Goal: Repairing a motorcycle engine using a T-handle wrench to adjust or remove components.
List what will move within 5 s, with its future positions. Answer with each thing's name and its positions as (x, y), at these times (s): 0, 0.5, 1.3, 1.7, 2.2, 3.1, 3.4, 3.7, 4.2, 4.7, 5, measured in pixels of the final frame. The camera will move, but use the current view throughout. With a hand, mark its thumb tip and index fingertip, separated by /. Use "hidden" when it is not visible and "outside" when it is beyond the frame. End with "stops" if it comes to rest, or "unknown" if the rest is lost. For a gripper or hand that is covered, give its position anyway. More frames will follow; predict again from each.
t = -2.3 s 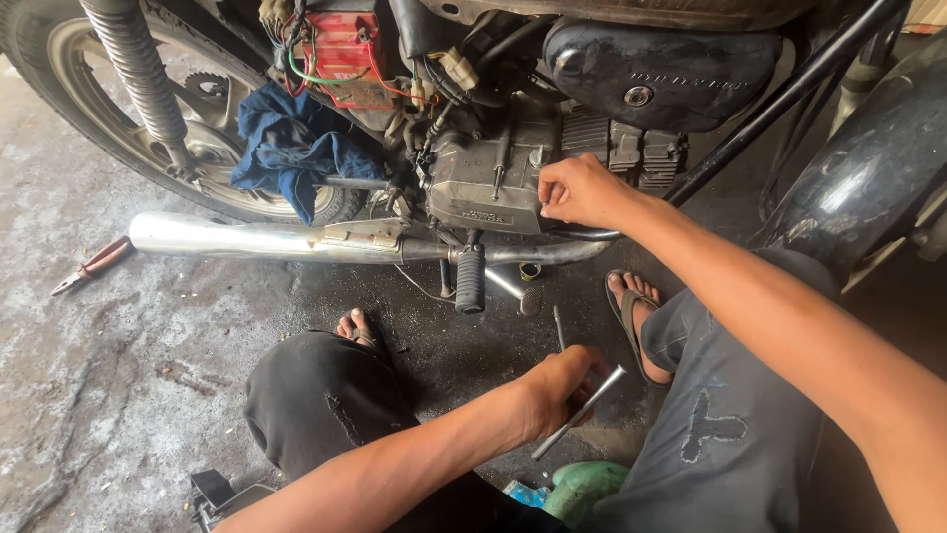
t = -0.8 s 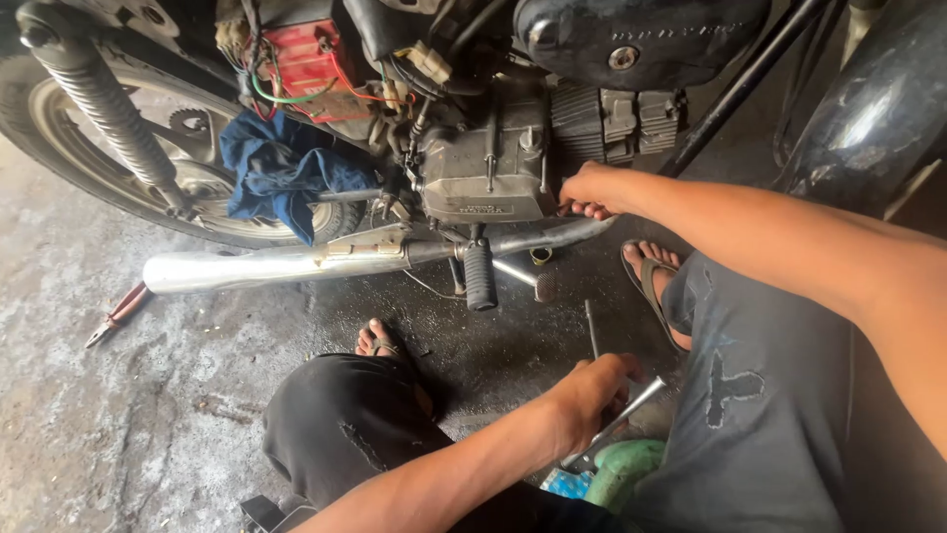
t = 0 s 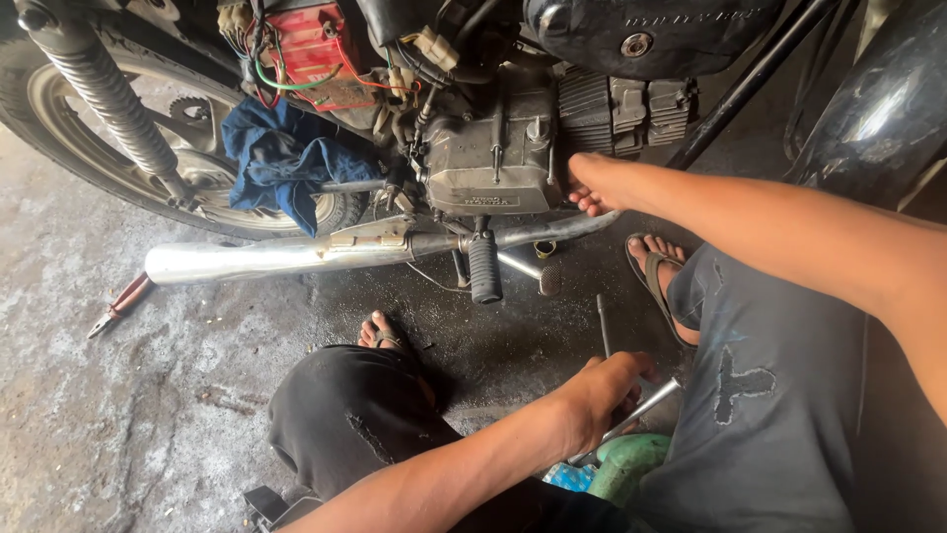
metal T-handle wrench: (616, 403) (614, 400) (613, 401) (601, 403) (608, 404) (601, 394) (615, 355) (589, 297) (536, 303) (549, 301) (547, 314)
left hand: (652, 370)/(642, 384) (650, 368)/(646, 379) (651, 368)/(643, 380) (638, 366)/(629, 379) (642, 372)/(644, 388) (639, 372)/(635, 392) (624, 358)/(636, 366) (622, 327)/(598, 336) (558, 271)/(557, 300) (587, 311)/(568, 324) (592, 315)/(571, 329)
right hand: (574, 176)/(569, 187) (582, 186)/(575, 206) (567, 210)/(575, 216) (569, 211)/(583, 212) (567, 214)/(581, 212) (585, 208)/(596, 221) (584, 173)/(603, 185) (643, 90)/(636, 80) (632, 418)/(630, 372) (570, 450)/(551, 409) (565, 458)/(562, 438)

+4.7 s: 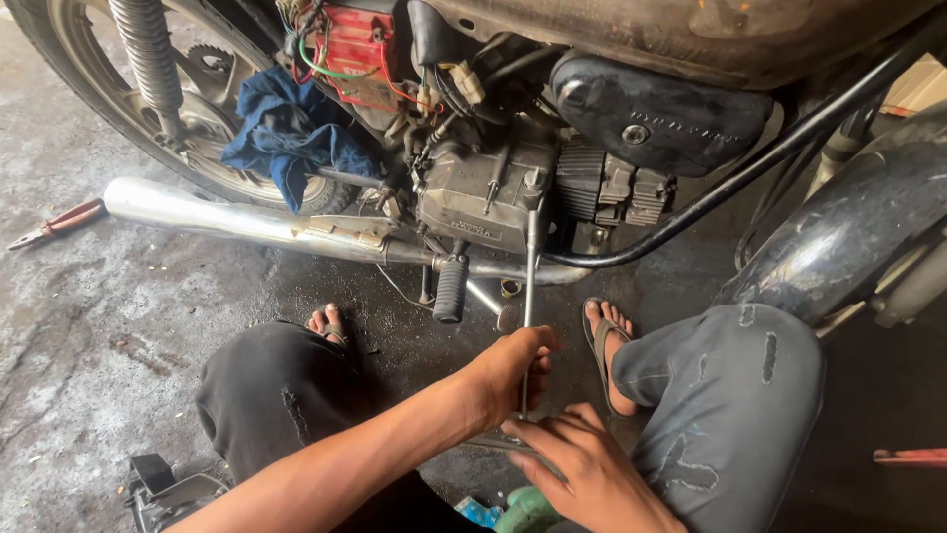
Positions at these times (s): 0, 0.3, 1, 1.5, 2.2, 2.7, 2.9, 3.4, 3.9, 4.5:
right hand: (517, 466)/(508, 424) (513, 470)/(513, 453) (520, 464)/(511, 444) stops

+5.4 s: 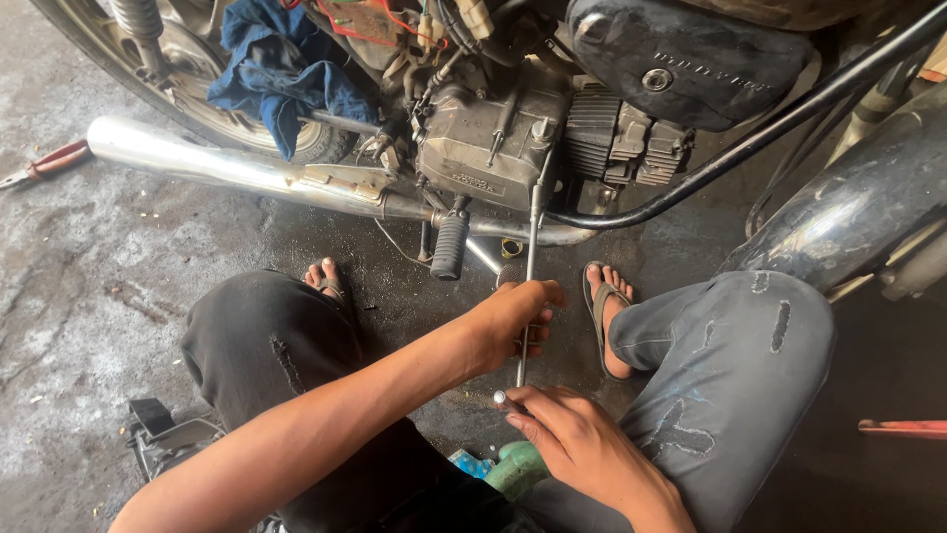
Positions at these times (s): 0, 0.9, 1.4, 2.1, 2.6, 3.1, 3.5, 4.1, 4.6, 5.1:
left hand: (560, 298)/(559, 307) (562, 297)/(555, 306) (563, 298)/(553, 307) (561, 298)/(553, 307) (560, 294)/(551, 304) (562, 295)/(556, 306) (562, 298)/(559, 308) (567, 327)/(552, 314) (573, 306)/(566, 308) (572, 308)/(569, 313)

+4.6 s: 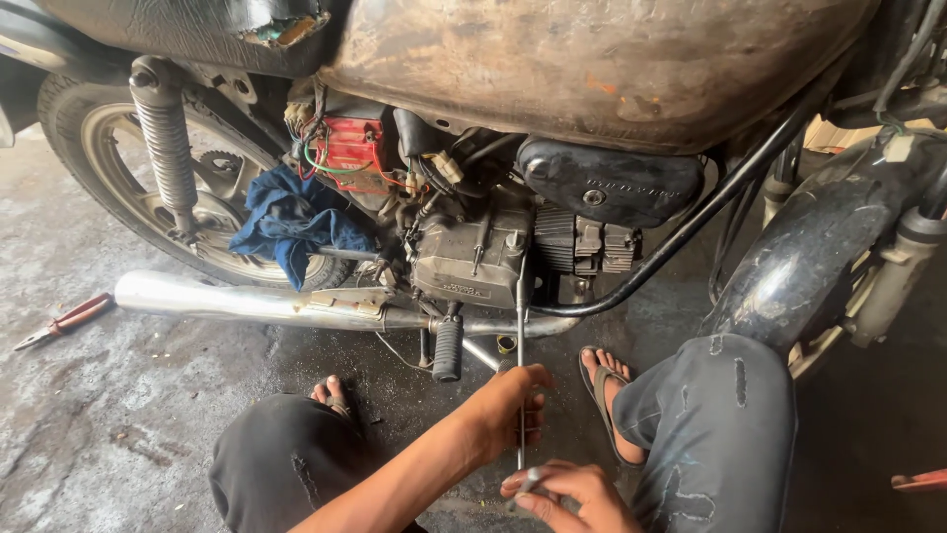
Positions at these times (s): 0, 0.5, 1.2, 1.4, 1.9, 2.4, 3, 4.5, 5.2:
metal T-handle wrench: (521, 385) (518, 384) (529, 384) (530, 398) (460, 360) (468, 364) (461, 384) (482, 383) (472, 399)
left hand: (549, 381)/(545, 384) (548, 383)/(548, 388) (550, 367)/(555, 375) (552, 374)/(541, 387) (486, 298)/(470, 312) (502, 314)/(495, 322) (473, 304)/(487, 319) (506, 305)/(494, 325) (506, 316)/(517, 328)
right hand: (525, 504)/(514, 488) (522, 505)/(508, 489) (525, 471)/(519, 458) (515, 511)/(500, 508) (455, 475)/(447, 453) (453, 487)/(447, 469) (473, 514)/(462, 500) (475, 526)/(462, 512) outside/(441, 517)

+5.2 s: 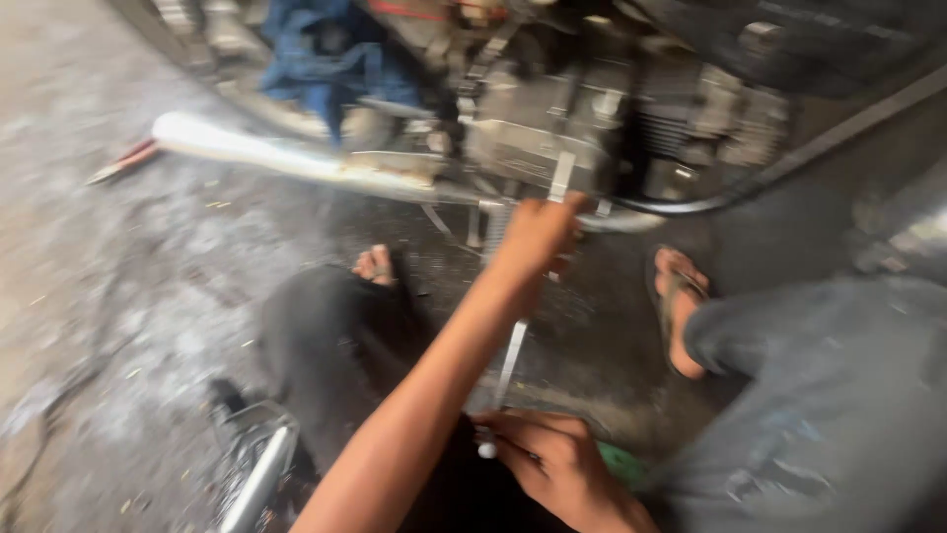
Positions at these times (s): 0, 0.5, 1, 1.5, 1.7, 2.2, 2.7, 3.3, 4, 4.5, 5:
metal T-handle wrench: (528, 296) (532, 298) (530, 294) (525, 293) (509, 291) (508, 289) (506, 295) (498, 300) (508, 300) (508, 292) (507, 303)
left hand: (581, 199)/(590, 216) (591, 206)/(582, 218) (587, 203)/(573, 218) (588, 194)/(570, 219) (546, 195)/(542, 208) (546, 206)/(535, 219) (558, 212)/(540, 226) (555, 213)/(531, 227) (558, 214)/(540, 228) stops
right hand: (496, 438)/(485, 415) (491, 440)/(483, 419) (497, 440)/(480, 413) (494, 436)/(481, 414) (492, 431)/(480, 406) (492, 420)/(483, 397) (482, 423)/(468, 404) (474, 433)/(461, 410) (482, 439)/(471, 416) (478, 433)/(466, 406) (481, 447)/(471, 420)

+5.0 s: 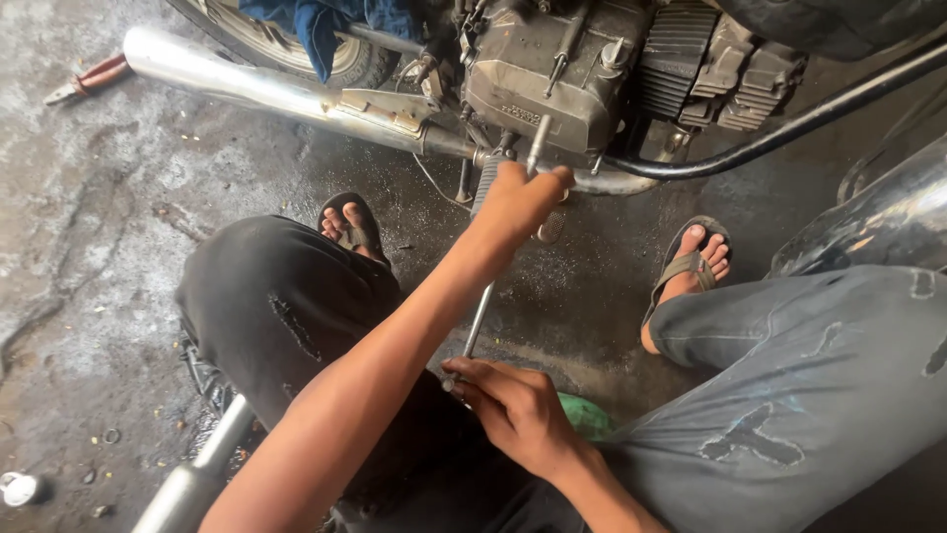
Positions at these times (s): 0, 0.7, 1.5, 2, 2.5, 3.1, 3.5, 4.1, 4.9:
metal T-handle wrench: (500, 252) (497, 244) (501, 242) (502, 237) (502, 239) (502, 238) (504, 238) (524, 177) (522, 284)
left hand: (564, 172)/(537, 181) (540, 155)/(526, 169) (560, 155)/(533, 172) (556, 150)/(530, 167) (557, 151)/(531, 166) (561, 152)/(538, 170) (563, 152)/(532, 166) (554, 138)/(528, 152) (590, 192)/(564, 207)
right hand: (461, 391)/(453, 364) (481, 363)/(474, 340) (466, 370)/(459, 349) (467, 367)/(463, 346) (470, 370)/(464, 345) (468, 367)/(462, 344) (470, 368)/(462, 345) (512, 303)/(506, 281) (464, 382)/(470, 377)

